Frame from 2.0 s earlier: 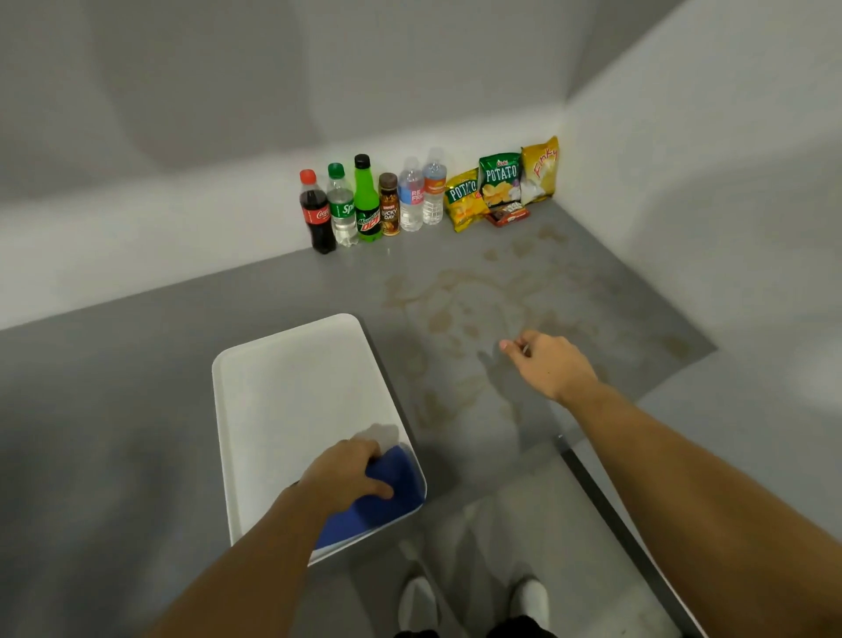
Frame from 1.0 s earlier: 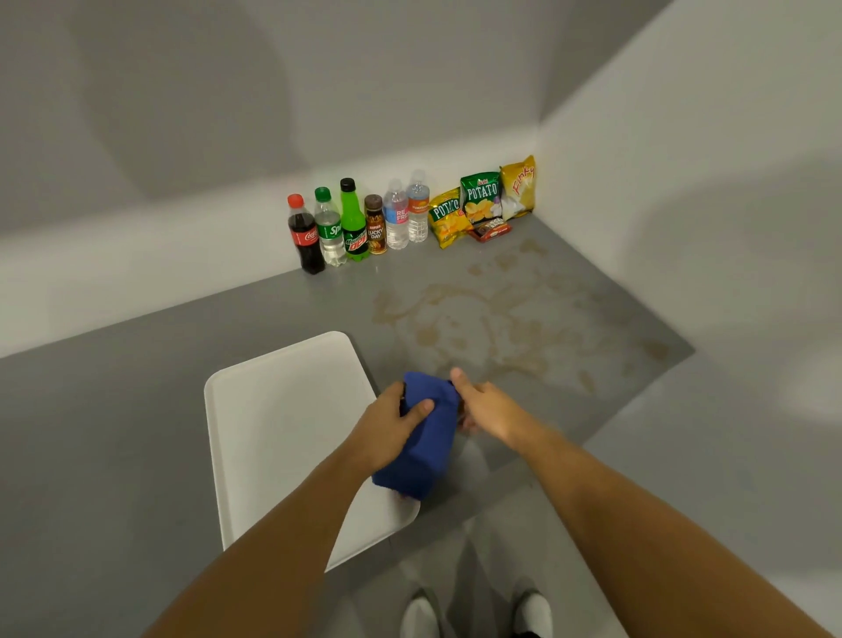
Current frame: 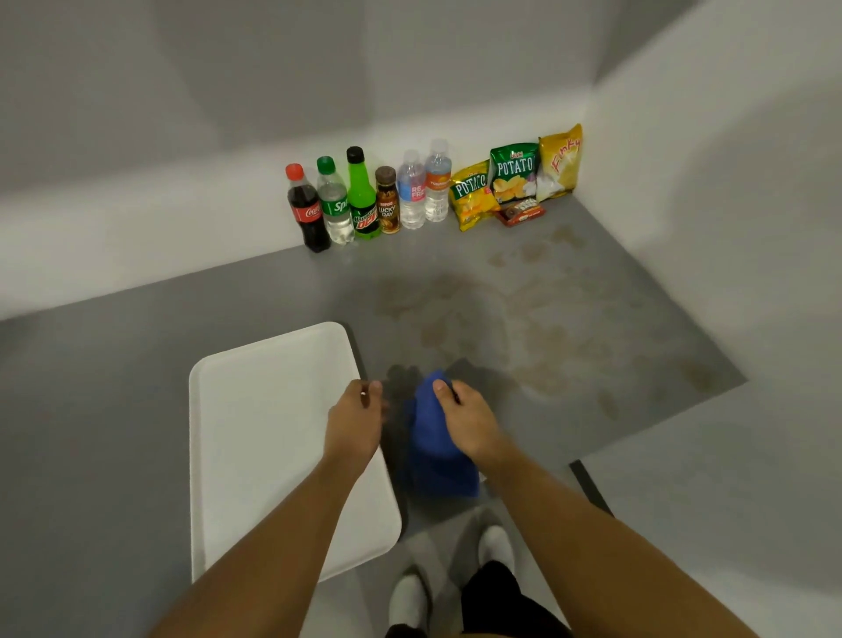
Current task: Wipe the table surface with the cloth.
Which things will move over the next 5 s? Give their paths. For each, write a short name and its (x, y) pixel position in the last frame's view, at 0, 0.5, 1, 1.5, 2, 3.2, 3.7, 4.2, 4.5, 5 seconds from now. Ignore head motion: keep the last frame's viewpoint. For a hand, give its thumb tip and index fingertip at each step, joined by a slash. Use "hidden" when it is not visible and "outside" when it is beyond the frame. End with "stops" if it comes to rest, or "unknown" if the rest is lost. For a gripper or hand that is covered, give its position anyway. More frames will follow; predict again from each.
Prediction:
blue cloth: (441, 438) (435, 441) (416, 434) (451, 376) (450, 442) (470, 428) (507, 376) (528, 421) (506, 397) (559, 402)
left hand: (373, 384)/(376, 396) (374, 377)/(372, 384) (373, 365)/(371, 367) (381, 370)/(374, 365) (377, 376)/(372, 373) (411, 369)/(405, 369) (438, 360)/(433, 369) (454, 362)/(448, 372) (453, 367)/(445, 377) (460, 351)/(456, 362)
right hand: (437, 385)/(440, 405) (429, 405)/(441, 372) (391, 429)/(393, 390) (431, 374)/(440, 341) (426, 437)/(434, 399) (447, 429)/(453, 390) (486, 372)/(487, 341) (500, 419)/(506, 380) (485, 398)/(481, 363) (536, 393)/(547, 363)

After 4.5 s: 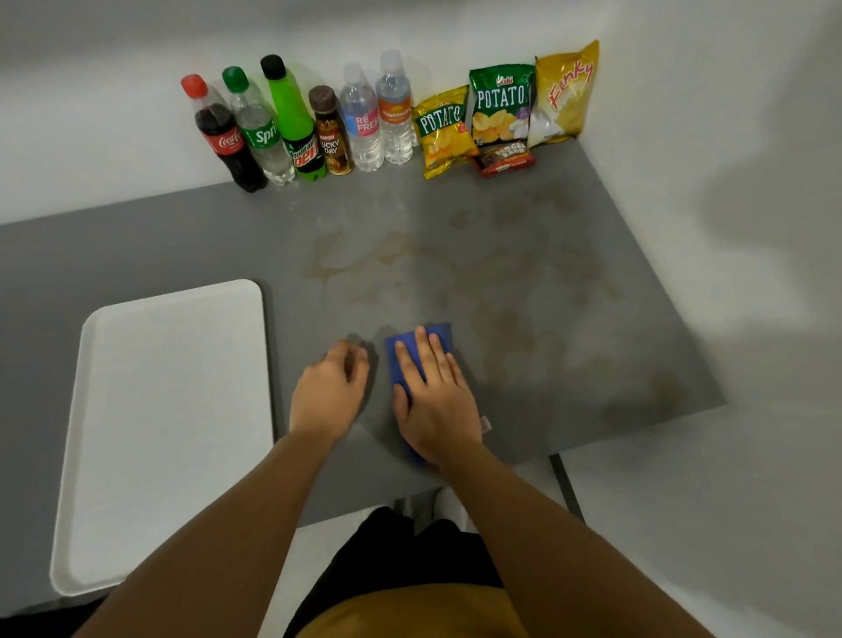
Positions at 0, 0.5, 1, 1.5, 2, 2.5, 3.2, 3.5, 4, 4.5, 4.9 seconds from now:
blue cloth: (425, 389) (486, 403) (459, 385) (506, 356) (498, 370) (553, 370) (579, 357) (610, 384) (599, 354) (651, 391) (618, 366)
left hand: (361, 352)/(356, 361) (373, 334)/(369, 345) (383, 318)/(380, 331) (406, 297)/(397, 318) (421, 284)/(411, 303) (442, 283)/(433, 299) (455, 283)/(449, 298) (467, 283)/(461, 296) (489, 290)/(471, 308) (491, 288)/(476, 305) (489, 287)/(468, 306)
right hand: (402, 388)/(407, 346) (463, 388)/(485, 354) (436, 372)/(453, 336) (483, 346)/(499, 309) (473, 361)/(489, 322) (527, 356)/(551, 321) (558, 348)/(574, 311) (587, 367)/(611, 335) (576, 339)/(596, 306) (629, 372)/(668, 349) (596, 350)/(624, 319)

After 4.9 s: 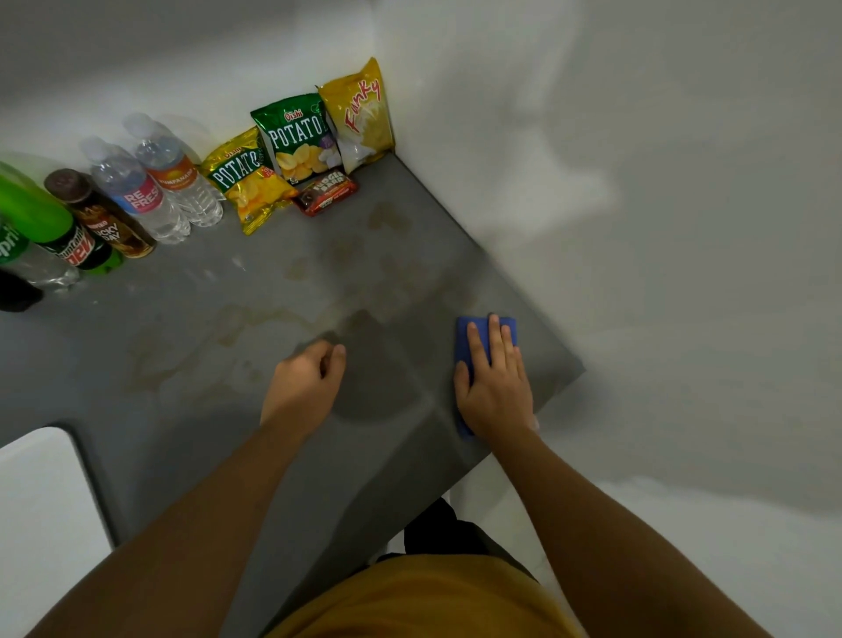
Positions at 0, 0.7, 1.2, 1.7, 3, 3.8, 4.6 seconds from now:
blue cloth: (488, 374) (518, 404) (435, 356) (476, 334) (361, 426) (205, 452) (166, 461)
left hand: (338, 345)/(326, 370) (339, 339)/(331, 365) (329, 341)/(321, 365) (314, 344)/(306, 371) (384, 413)/(350, 376) (237, 424)/(193, 392) (192, 432)/(161, 403)
right hand: (465, 365)/(480, 327) (498, 389)/(532, 361) (408, 348)/(420, 310) (453, 324)/(471, 288) (393, 371)/(395, 345) (368, 381)/(379, 346) (367, 380)/(383, 350)

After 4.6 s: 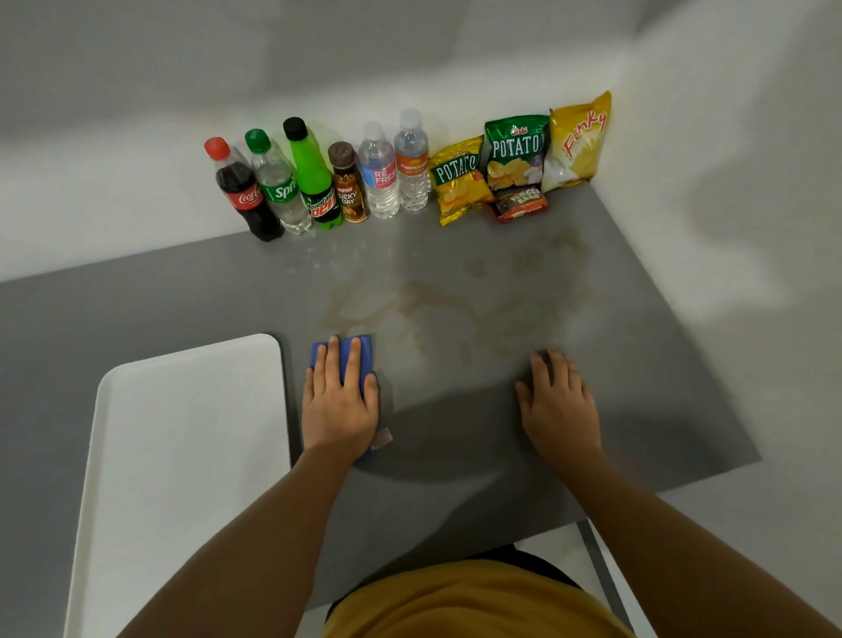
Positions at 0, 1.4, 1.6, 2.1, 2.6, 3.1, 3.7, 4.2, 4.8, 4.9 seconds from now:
blue cloth: (341, 393) (363, 342) (346, 362) (310, 309) (357, 327) (340, 310) (399, 343) (366, 308) (404, 358) (386, 353)
left hand: (367, 377)/(348, 345) (390, 331)/(376, 299) (374, 349)/(353, 319) (336, 287)/(311, 266) (390, 318)/(371, 287) (371, 296)/(354, 267) (421, 337)/(419, 300) (387, 299)/(382, 264) (428, 351)/(426, 313) (410, 346)/(408, 309)
right hand: (523, 386)/(541, 363) (488, 383)/(526, 356) (488, 383)/(527, 356) (490, 384)/(527, 356) (489, 384)/(527, 358) (491, 385)/(528, 357) (495, 378)/(526, 356) (522, 369)/(547, 356) (516, 362)/(538, 350) (519, 364)/(541, 352)

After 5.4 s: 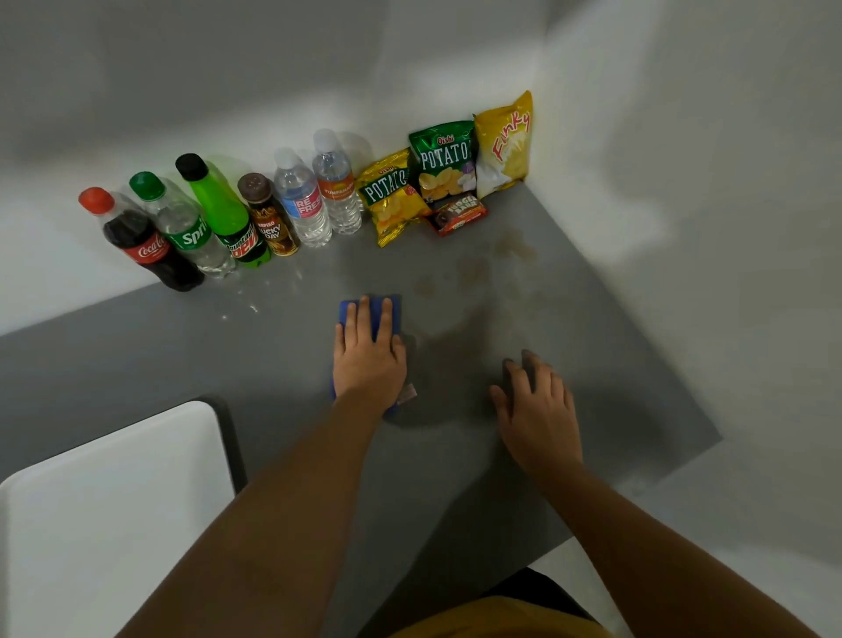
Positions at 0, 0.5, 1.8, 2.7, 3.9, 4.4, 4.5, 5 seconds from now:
blue cloth: (370, 351) (406, 375) (435, 381) (482, 344) (466, 317) (514, 356) (497, 371) (521, 330)
left hand: (392, 336)/(379, 299) (391, 351)/(384, 327) (342, 333)/(337, 318) (394, 333)/(379, 306) (398, 340)/(383, 311) stops
right hand: (498, 388)/(515, 367) (447, 382)/(461, 362) (399, 381)/(406, 341) (448, 337)/(457, 304) (437, 314)/(441, 285) (486, 342)/(498, 313) (469, 358)/(482, 325) (493, 319)/(502, 290)

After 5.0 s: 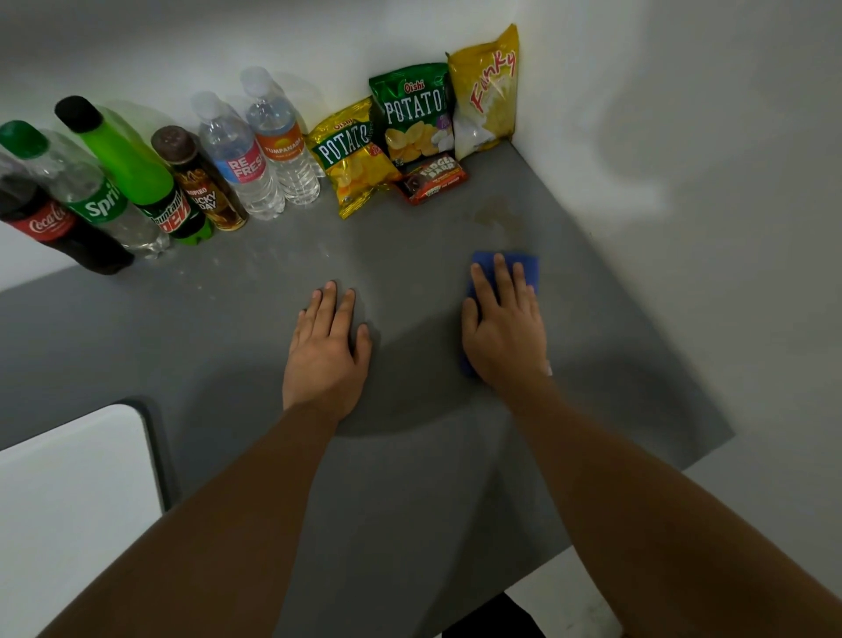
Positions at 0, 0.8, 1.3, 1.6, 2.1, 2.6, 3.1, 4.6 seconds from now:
blue cloth: (504, 312) (486, 250) (477, 280) (472, 241) (505, 261) (513, 225) (512, 286) (562, 300)
right hand: (471, 300)/(482, 266) (459, 242)/(472, 208) (448, 268)/(470, 233) (448, 227)/(459, 195) (483, 243)/(515, 214) (492, 210)/(510, 180) (485, 273)/(507, 238) (538, 288)/(553, 255)

